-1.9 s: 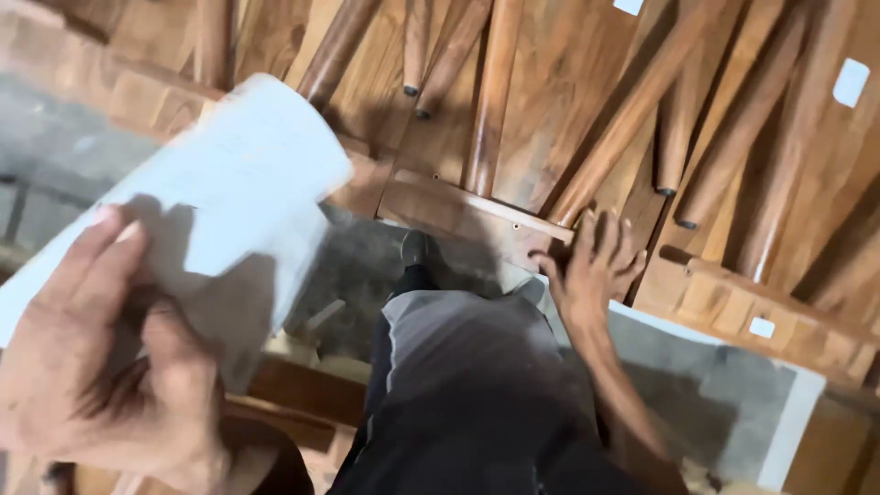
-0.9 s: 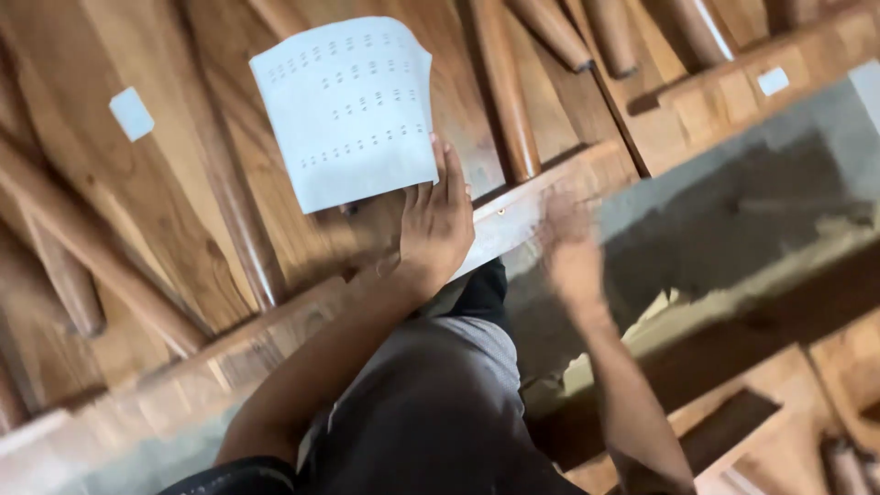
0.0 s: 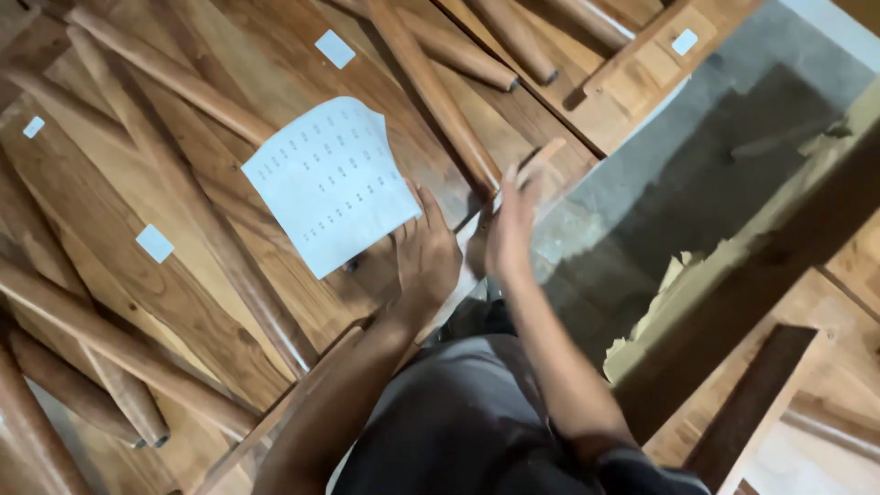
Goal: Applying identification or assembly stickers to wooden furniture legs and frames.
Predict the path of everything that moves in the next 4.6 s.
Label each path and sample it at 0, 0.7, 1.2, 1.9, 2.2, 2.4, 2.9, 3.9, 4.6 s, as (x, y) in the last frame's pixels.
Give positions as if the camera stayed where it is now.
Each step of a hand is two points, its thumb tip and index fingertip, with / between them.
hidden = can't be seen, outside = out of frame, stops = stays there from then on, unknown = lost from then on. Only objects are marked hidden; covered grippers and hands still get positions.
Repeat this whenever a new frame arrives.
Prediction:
white sheet of printed stickers: (333, 186) (332, 195) (357, 188) (531, 296) (512, 297) (477, 301) (454, 293) (402, 277) (436, 281)
small white code sticker: hidden hidden hidden hidden hidden hidden hidden (275, 367) (349, 361)
left hand: (446, 236)/(418, 191) (442, 227)/(416, 185) (454, 269)/(421, 224) (450, 362)/(406, 314) (473, 363)/(429, 273) (464, 349)/(446, 284) (381, 330)/(362, 301) (412, 335)/(382, 293) (438, 338)/(409, 273)
right hand: (515, 176)/(522, 160) (565, 184)/(579, 164) (546, 345)/(543, 340) (605, 283)/(629, 205) (587, 294)/(605, 228) (591, 283)/(608, 249) (379, 216)/(365, 202) (450, 316)/(425, 288) (473, 316)/(466, 302)

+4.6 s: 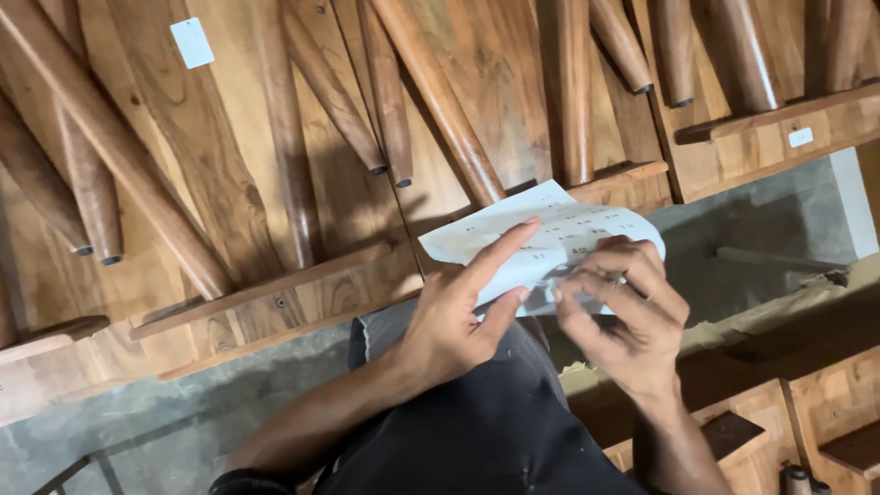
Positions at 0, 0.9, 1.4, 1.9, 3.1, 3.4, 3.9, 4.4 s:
white sheet of printed stickers: (547, 241) (403, 249) (399, 246) (401, 245) (483, 276) (479, 266) (487, 260) (500, 264)
small white code sticker: (553, 290) (570, 216) stops
small white code sticker: hidden hidden hidden hidden hidden (513, 263) (517, 278) (526, 299)
left hand: (520, 296)/(531, 220) (359, 292)/(318, 233) (362, 289)/(328, 227) (361, 284)/(334, 223) (447, 299)/(439, 219) (481, 319)/(489, 253) (494, 317)/(490, 282) (500, 322)/(504, 269)
right hand: (559, 291)/(568, 275) (581, 210)/(585, 208) (573, 207)/(582, 200) (592, 243)/(589, 199) (657, 293)/(642, 278) (510, 291)/(518, 253) (517, 299)/(526, 275) (524, 308)/(536, 304)

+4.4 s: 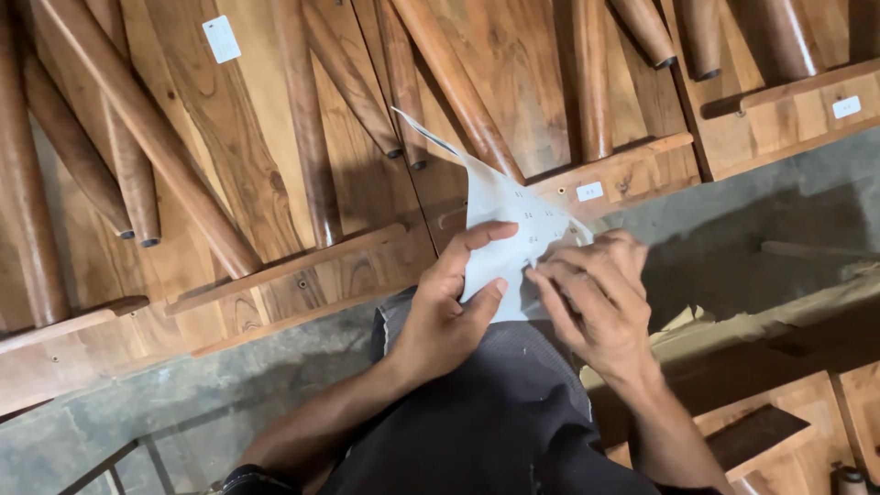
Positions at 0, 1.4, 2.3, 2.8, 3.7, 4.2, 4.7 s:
white sheet of printed stickers: (506, 227) (544, 57) (557, 71) (558, 66) (573, 67) (555, 75) (540, 65)
left hand: (506, 286)/(510, 230) (562, 163)/(577, 96) (583, 171)/(593, 106) (563, 170)/(588, 111) (572, 166)/(604, 104) (574, 173)/(583, 101) (593, 171)/(583, 124)
right hand: (532, 273)/(543, 265) (594, 185)/(604, 182) (591, 178)/(624, 144) (588, 176)/(615, 147) (579, 192)/(624, 144) (600, 175)/(619, 146) (611, 181)/(609, 148)

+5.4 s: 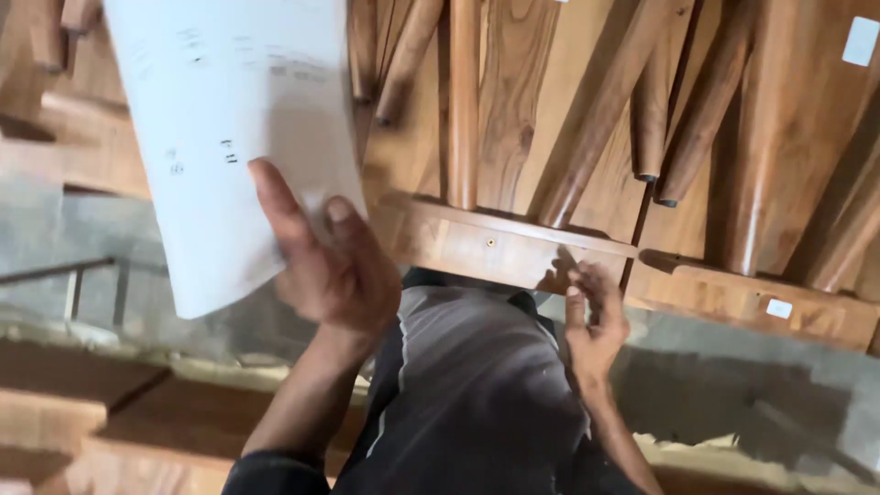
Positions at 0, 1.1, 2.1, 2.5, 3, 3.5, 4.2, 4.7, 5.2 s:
white sheet of printed stickers: (234, 138) (480, 53) (501, 62) (495, 59) (495, 53) (495, 42) (502, 204) (498, 264) (454, 312)
left hand: (343, 217)/(291, 204) (478, 187)/(501, 152) (473, 188)/(508, 143) (477, 188)/(514, 138) (481, 182)/(520, 123) (476, 161)/(494, 96) (433, 194)/(465, 144) (426, 239)/(464, 151) (403, 285)/(472, 229)
right hand: (569, 295)/(591, 271) (566, 218)/(609, 244) (612, 237)/(661, 286) (515, 346)/(506, 250) (492, 272)/(504, 258) (456, 340)/(442, 342) (416, 323)/(428, 325) (460, 366)/(465, 351) (499, 365)/(565, 347)

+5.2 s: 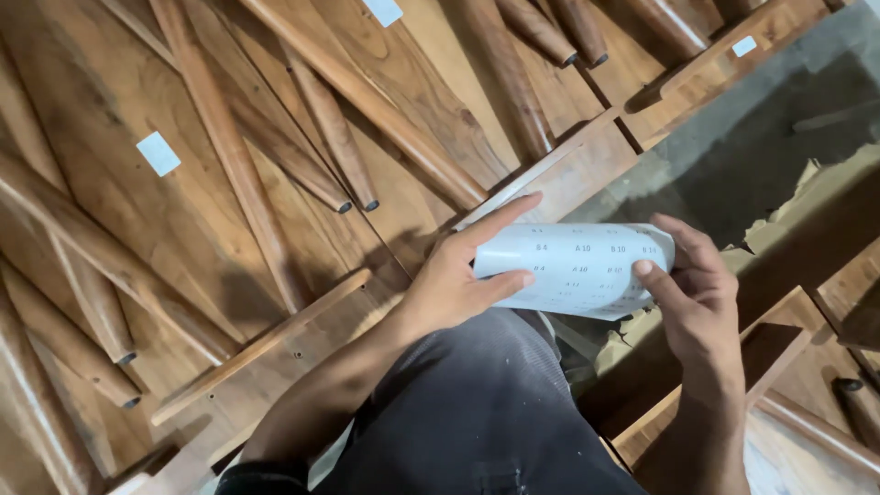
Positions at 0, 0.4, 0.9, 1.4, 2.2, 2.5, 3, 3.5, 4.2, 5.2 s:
white sheet of printed stickers: (575, 264) (542, 224) (569, 221) (278, 204) (318, 225) (333, 203) (354, 228) (363, 280) (451, 289) (507, 276)
small white code sticker: hidden (559, 259) (569, 260) (550, 197) hidden hidden hidden hidden hidden hidden
small white code sticker: hidden hidden hidden (258, 240) (277, 247) (289, 227) (309, 245) (325, 286) (470, 311) (511, 314)
left hand: (527, 281)/(534, 200) (539, 270)/(555, 204) (549, 266)/(554, 195) (296, 279)/(212, 261) (302, 275)/(230, 259) (314, 264)/(246, 241) (323, 290)/(267, 247) (328, 330)/(283, 275) (449, 337)/(422, 259) (476, 325)/(457, 252)
right hand: (638, 266)/(666, 211) (569, 271)/(571, 239) (585, 270)/(588, 254) (562, 191)/(559, 182) (566, 217)/(542, 181) (560, 231)/(541, 194) (554, 233)/(537, 192) (546, 226)/(539, 185) (488, 317)/(492, 287) (518, 305)/(521, 302)

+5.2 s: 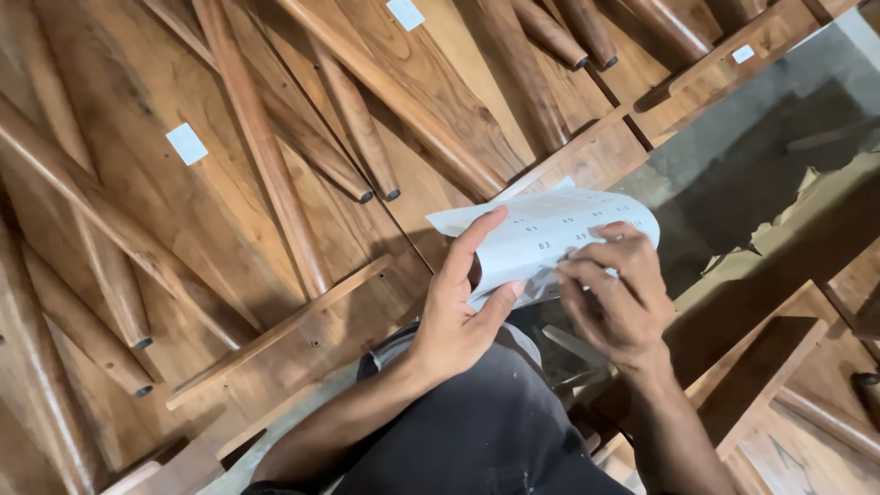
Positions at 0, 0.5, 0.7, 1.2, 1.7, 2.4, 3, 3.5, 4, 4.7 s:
white sheet of printed stickers: (550, 237) (343, 14) (510, 45) (495, 67) (504, 91) (530, 77) (530, 71) (531, 73) (532, 72) (338, 95)
small white code sticker: (553, 275) (574, 183) hidden hidden hidden hidden hidden hidden hidden hidden
left hand: (518, 286)/(501, 212) (451, 170)/(451, 80) (518, 166)/(532, 97) (530, 163)/(538, 122) (530, 165)/(547, 115) (522, 164)/(542, 118) (536, 165)/(547, 113) (533, 165)/(546, 117) (527, 163)/(546, 119) (382, 184)/(333, 113)
right hand: (558, 268)/(565, 261) (607, 184)/(612, 175) (581, 177)/(585, 169) (566, 165)/(582, 158) (562, 167)/(581, 128) (569, 169)/(576, 130) (562, 167)/(576, 135) (554, 171)/(575, 136) (572, 159)/(576, 136) (544, 264)/(540, 255)

